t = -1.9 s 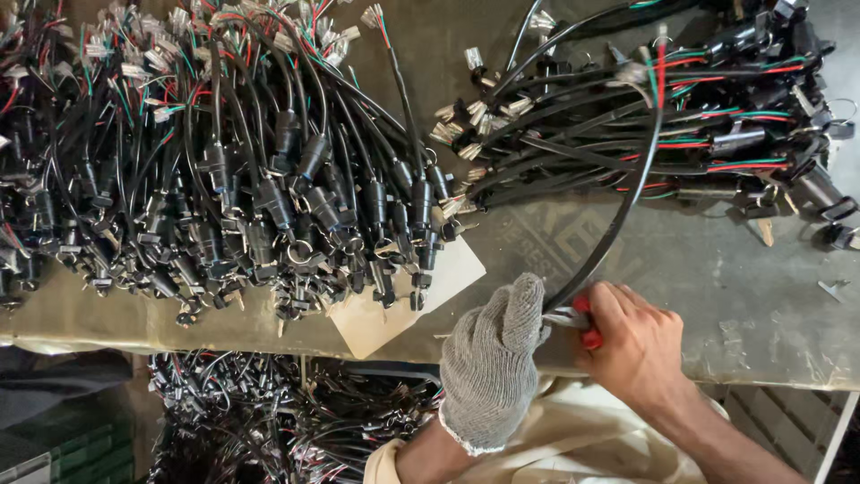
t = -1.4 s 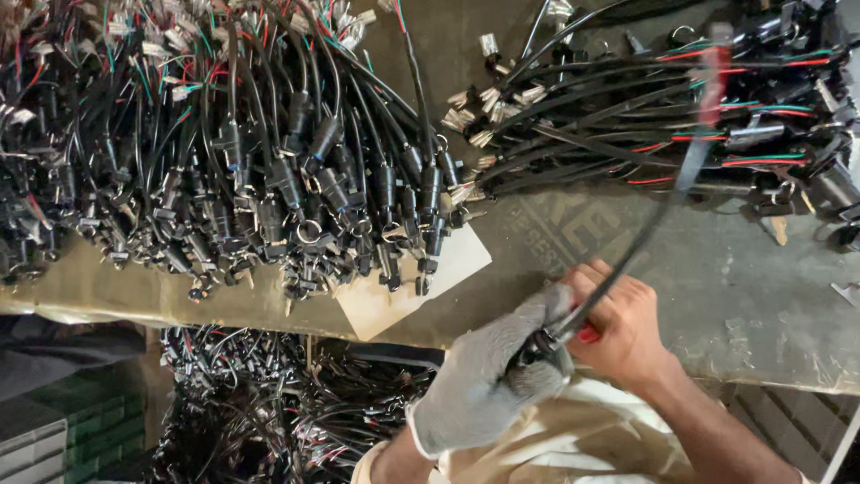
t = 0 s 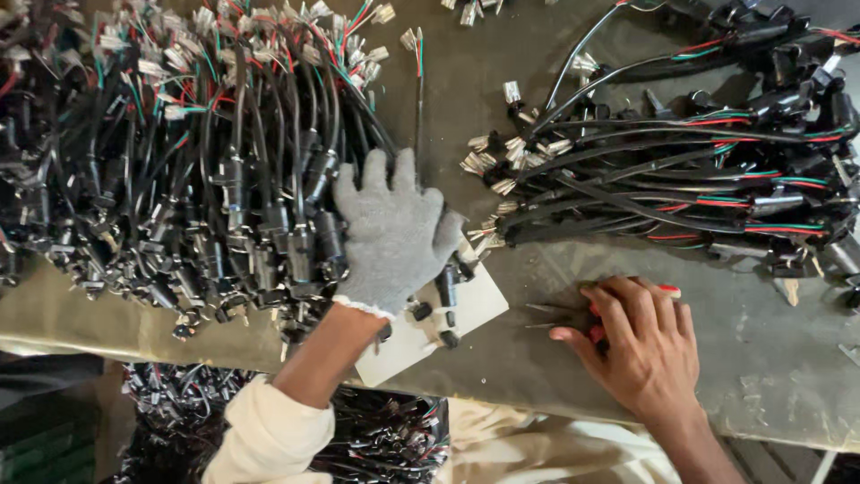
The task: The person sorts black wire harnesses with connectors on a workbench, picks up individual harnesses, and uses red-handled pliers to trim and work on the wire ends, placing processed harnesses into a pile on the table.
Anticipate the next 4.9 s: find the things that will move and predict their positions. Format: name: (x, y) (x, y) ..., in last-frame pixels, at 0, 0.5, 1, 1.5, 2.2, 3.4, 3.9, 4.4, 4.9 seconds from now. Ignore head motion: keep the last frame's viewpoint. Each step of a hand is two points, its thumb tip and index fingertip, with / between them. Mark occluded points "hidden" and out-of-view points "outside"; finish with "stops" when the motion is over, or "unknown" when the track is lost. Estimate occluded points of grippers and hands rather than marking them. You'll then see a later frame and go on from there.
black wire harness with key switch: (421, 151) (316, 152) (337, 166) stops
small bunch of black wire harnesses: (679, 54) (679, 54) (708, 51) (728, 36) (756, 14) outside (721, 104) (646, 218) (663, 238)
large pile of black wire harnesses: (235, 175) (176, 174) (193, 206) stops
left hand: (452, 218)/(425, 203) (346, 221)/(332, 206) (529, 355)/(520, 305) (528, 347)/(509, 300) (525, 336)/(511, 295) (525, 339)/(511, 296) (526, 338)/(511, 295) (527, 341)/(511, 299) (590, 287)/(600, 241)
right hand: (557, 332)/(590, 289) (572, 336)/(601, 282) (595, 90)/(545, 20) unknown

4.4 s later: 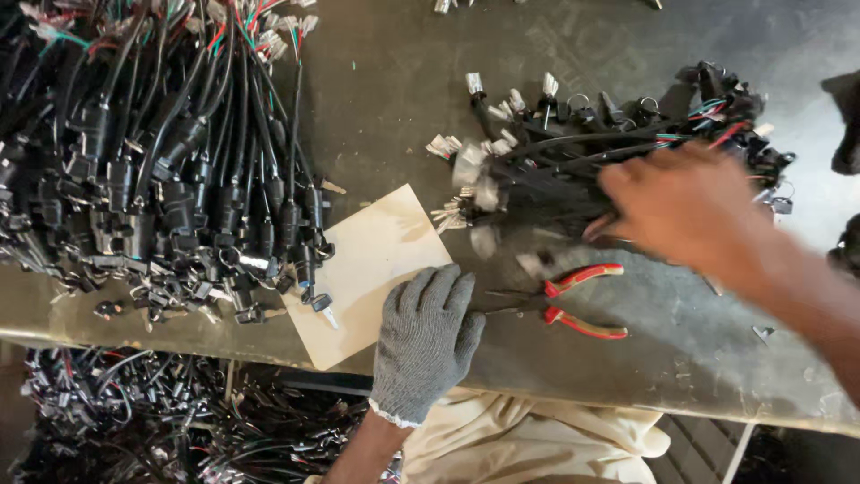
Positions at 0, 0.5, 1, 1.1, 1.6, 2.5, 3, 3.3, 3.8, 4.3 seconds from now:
black wire harness with key switch: hidden hidden (652, 238) (673, 217) (815, 336) (539, 392) outside (655, 425) (460, 346) (458, 320)
small bunch of black wire harnesses: (591, 208) (605, 226) (629, 233) stops
left hand: (478, 320)/(465, 278) (539, 259)/(551, 211) (549, 147)/(558, 107) (532, 156)/(531, 108) (675, 447)/(658, 369) (519, 384)/(524, 362) outside (588, 424)/(581, 411) (543, 367)/(527, 330) (556, 380)/(528, 317)
right hand: (605, 229)/(636, 186) (620, 232)/(592, 196) (686, 235)/(673, 211) (723, 207)/(716, 193) (843, 386)/(777, 373) (516, 404)/(519, 399) outside outside/(857, 403) (559, 362)/(550, 324) (565, 366)/(549, 326)

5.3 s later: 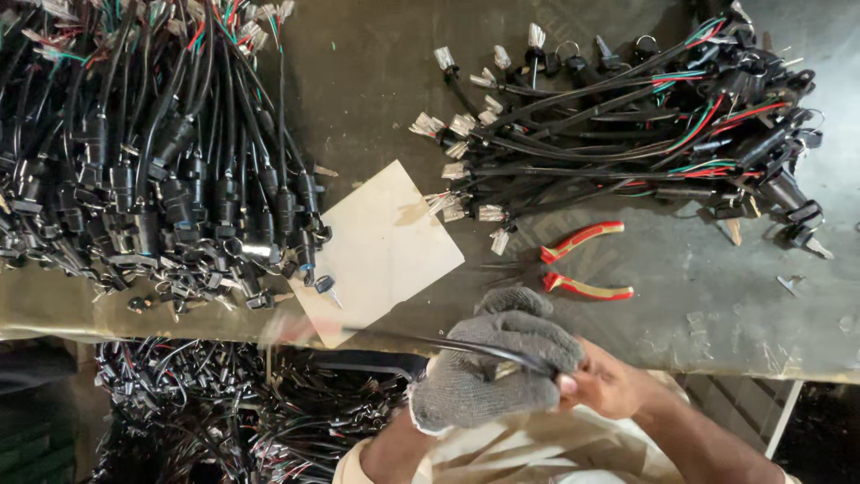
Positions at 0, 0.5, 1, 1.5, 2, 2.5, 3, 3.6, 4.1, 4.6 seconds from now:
red-handled pliers: (556, 268) (556, 268) (627, 264) (571, 317) (558, 320) (558, 327) (555, 343) (539, 298) (548, 288) (548, 288)
black wire harness with key switch: (464, 347) (485, 226) (513, 199) (570, 251) (536, 208) (555, 211) (593, 277) (493, 213) (249, 139) (249, 139)
black wire harness with key switch: hidden hidden hidden hidden hidden hidden hidden hidden (637, 156) (749, 235)
left hand: (554, 394)/(561, 376) (506, 308)/(517, 267) (509, 331)/(518, 310) (511, 338)/(516, 278) (530, 353)/(498, 284) (502, 338)/(492, 292) (523, 380)/(522, 305) (478, 306)/(430, 243) (466, 282)/(407, 225) (646, 340)/(624, 283)
right hand: (560, 377)/(538, 361) (535, 342)/(555, 274) (599, 282)/(595, 257) (575, 313)/(565, 290) (549, 332)/(544, 297) (560, 329)/(566, 310) (531, 327)/(532, 305) (522, 316)/(542, 276) (679, 142)/(691, 142) (755, 276)/(697, 290)

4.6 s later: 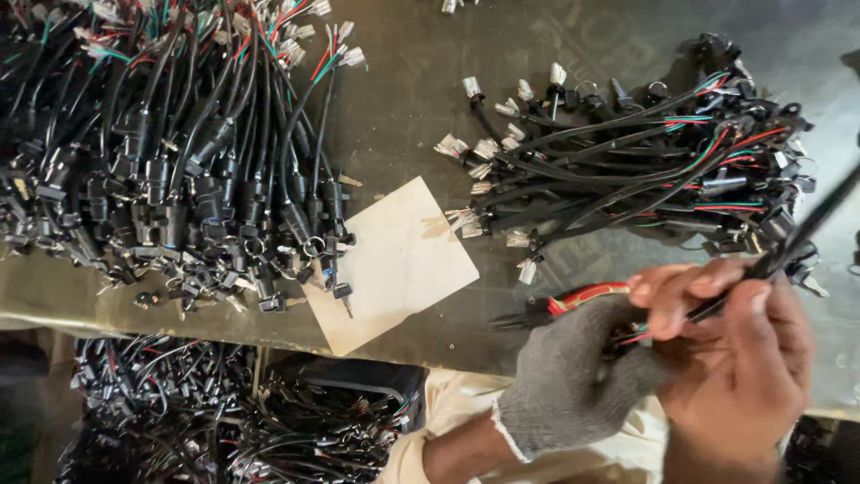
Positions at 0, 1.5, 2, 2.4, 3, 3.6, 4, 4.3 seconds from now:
black wire harness with key switch: (759, 269) (717, 462) (469, 294) (450, 342) (469, 287) (448, 385) (483, 245) (453, 216)
left hand: (661, 364)/(639, 309) (666, 464)/(676, 450) (521, 326)/(528, 298) (541, 358)/(516, 324) (552, 343)/(540, 303) (555, 436)/(566, 395) (541, 336)/(549, 303) (506, 341)/(504, 305)
right hand: (765, 307)/(711, 319) outside/(853, 440) (556, 348)/(541, 329) (589, 341)/(562, 307) (561, 346)/(554, 340) (548, 416)/(526, 399) (563, 343)/(567, 307) (555, 358)/(575, 287)

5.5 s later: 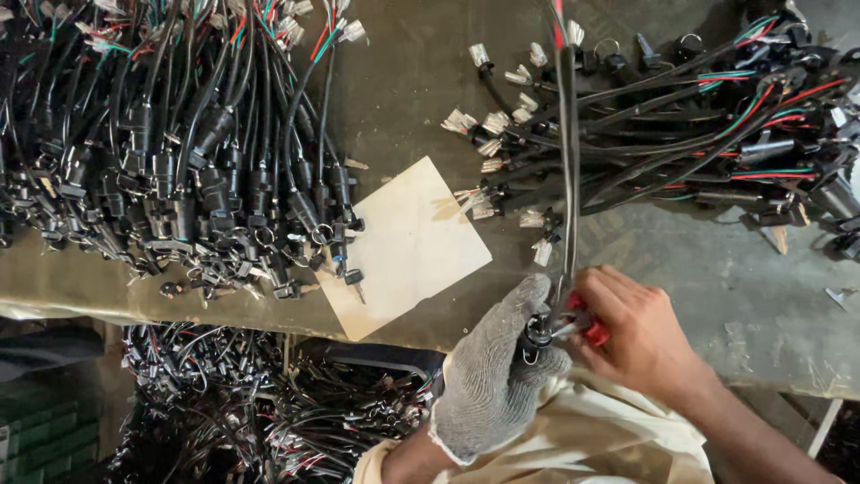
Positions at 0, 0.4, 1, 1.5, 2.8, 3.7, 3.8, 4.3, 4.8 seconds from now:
red-handled pliers: (586, 323) (595, 326) (597, 332) (576, 289) (591, 277) stops
black wire harness with key switch: (571, 188) (617, 213) (655, 231) (533, 169) (364, 104) stops
black wire harness with key switch: hidden hidden hidden hidden (559, 408) (553, 340) (513, 335) (709, 459) (465, 274)
left hand: (557, 357)/(529, 292) (551, 349)/(528, 292) (570, 384)/(572, 317) (497, 311)/(457, 246) (560, 343)/(574, 369) (536, 349)/(549, 327) (542, 355)/(551, 330) (681, 470)/(683, 442) (553, 318)/(546, 292)
right hand: (573, 335)/(582, 298) (585, 336)/(599, 314) (579, 334)/(585, 312) (551, 310)/(584, 257) outside/(577, 457) (567, 371)/(579, 371) (608, 361)/(618, 349) outside/(839, 417) (562, 337)/(554, 311)

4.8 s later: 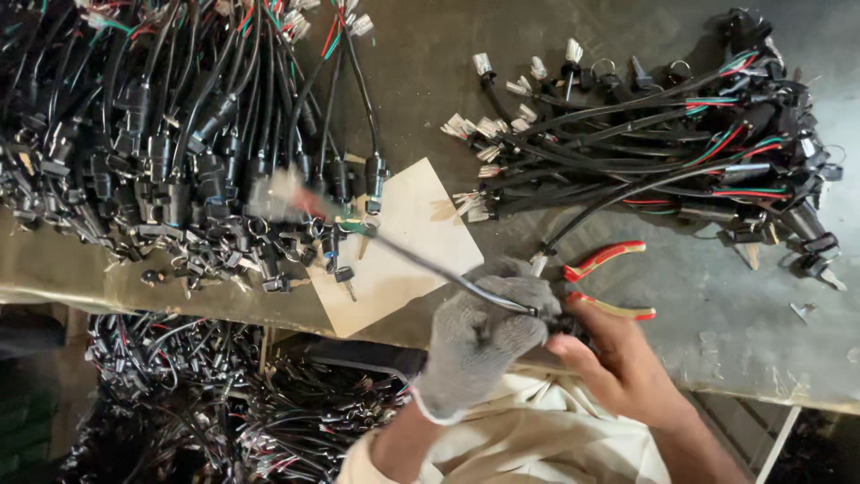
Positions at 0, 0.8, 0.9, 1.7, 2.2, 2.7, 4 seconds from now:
black wire harness with key switch: (457, 280) (458, 287) (456, 281) (433, 331) (447, 265) (484, 258) (523, 208)
left hand: (542, 325)/(536, 300) (559, 351)/(542, 314) (555, 349)/(544, 316) (531, 348)/(527, 324) (535, 343)/(520, 300) (540, 350)/(541, 310) (508, 315)/(511, 297)
right hand: (546, 345)/(539, 320) (572, 353)/(569, 310) (565, 355)/(563, 313) (549, 356)/(548, 317) (544, 352)/(543, 315) (550, 348)/(537, 343) (561, 317)/(584, 266)

